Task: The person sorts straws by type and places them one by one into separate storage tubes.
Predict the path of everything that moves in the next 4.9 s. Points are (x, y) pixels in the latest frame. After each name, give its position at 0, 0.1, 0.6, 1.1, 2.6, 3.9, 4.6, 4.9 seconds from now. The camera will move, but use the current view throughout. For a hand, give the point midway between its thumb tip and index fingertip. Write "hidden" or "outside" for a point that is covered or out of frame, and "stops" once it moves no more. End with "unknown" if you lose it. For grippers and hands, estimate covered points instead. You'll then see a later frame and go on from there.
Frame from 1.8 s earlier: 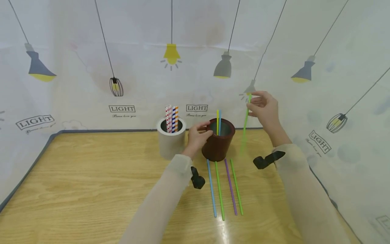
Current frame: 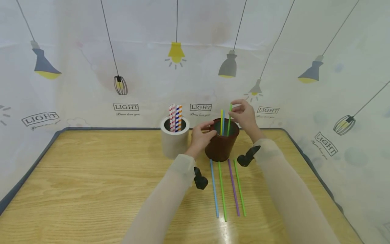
right hand: (229, 109) (228, 110) (225, 113) (224, 112) (238, 133) (235, 159) stops

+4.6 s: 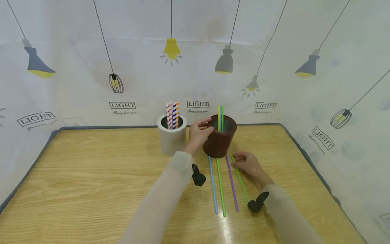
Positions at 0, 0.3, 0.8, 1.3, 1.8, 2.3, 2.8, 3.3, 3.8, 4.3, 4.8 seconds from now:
green plastic straw: (241, 181) (242, 182) (243, 182) (245, 179) (247, 173) (246, 158) (245, 139) (243, 117) (238, 95) (232, 107) (228, 116)
right hand: (232, 158) (232, 158) (233, 157) (236, 155) (238, 146) (240, 130) (242, 111) (241, 92) (238, 73) (236, 88) (229, 102)

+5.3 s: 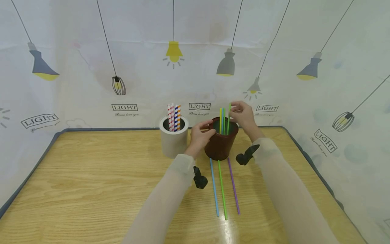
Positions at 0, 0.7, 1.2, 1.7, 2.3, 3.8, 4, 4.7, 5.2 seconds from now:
right hand: (229, 110) (225, 113) (226, 111) (232, 114) (238, 132) (228, 160) (228, 160) (229, 160) (231, 159)

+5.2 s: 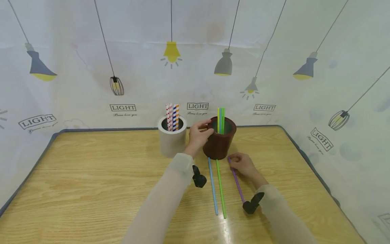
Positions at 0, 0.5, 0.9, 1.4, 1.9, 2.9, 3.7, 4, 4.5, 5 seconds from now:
purple plastic straw: (238, 184) (241, 178) (245, 167) (246, 140) (240, 117) (232, 107) (228, 120) (227, 121) stops
right hand: (229, 159) (233, 151) (239, 139) (243, 115) (239, 93) (235, 88) (228, 108) (226, 111) (225, 112) (227, 110)

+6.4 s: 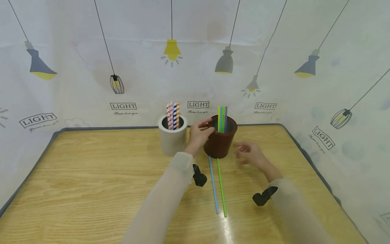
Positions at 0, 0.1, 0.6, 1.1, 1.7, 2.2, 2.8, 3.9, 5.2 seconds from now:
green plastic straw: (221, 188) (221, 188) (221, 188) (221, 188) (224, 187) (228, 185) (230, 185) (237, 181) (241, 130)
right hand: (234, 148) (232, 151) (221, 158) (218, 160) (218, 161) (219, 161) (221, 161) (227, 155) (236, 103)

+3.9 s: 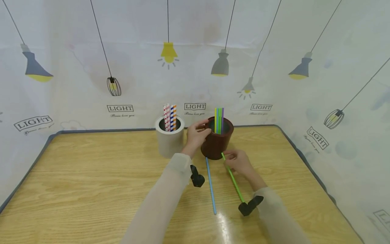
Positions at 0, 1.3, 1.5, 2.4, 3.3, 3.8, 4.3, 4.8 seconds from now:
green plastic straw: (234, 181) (237, 131) (236, 123) (229, 106) (225, 120) (223, 121) stops
right hand: (224, 156) (232, 105) (233, 95) (231, 86) (226, 108) (224, 111) (222, 112) (227, 117)

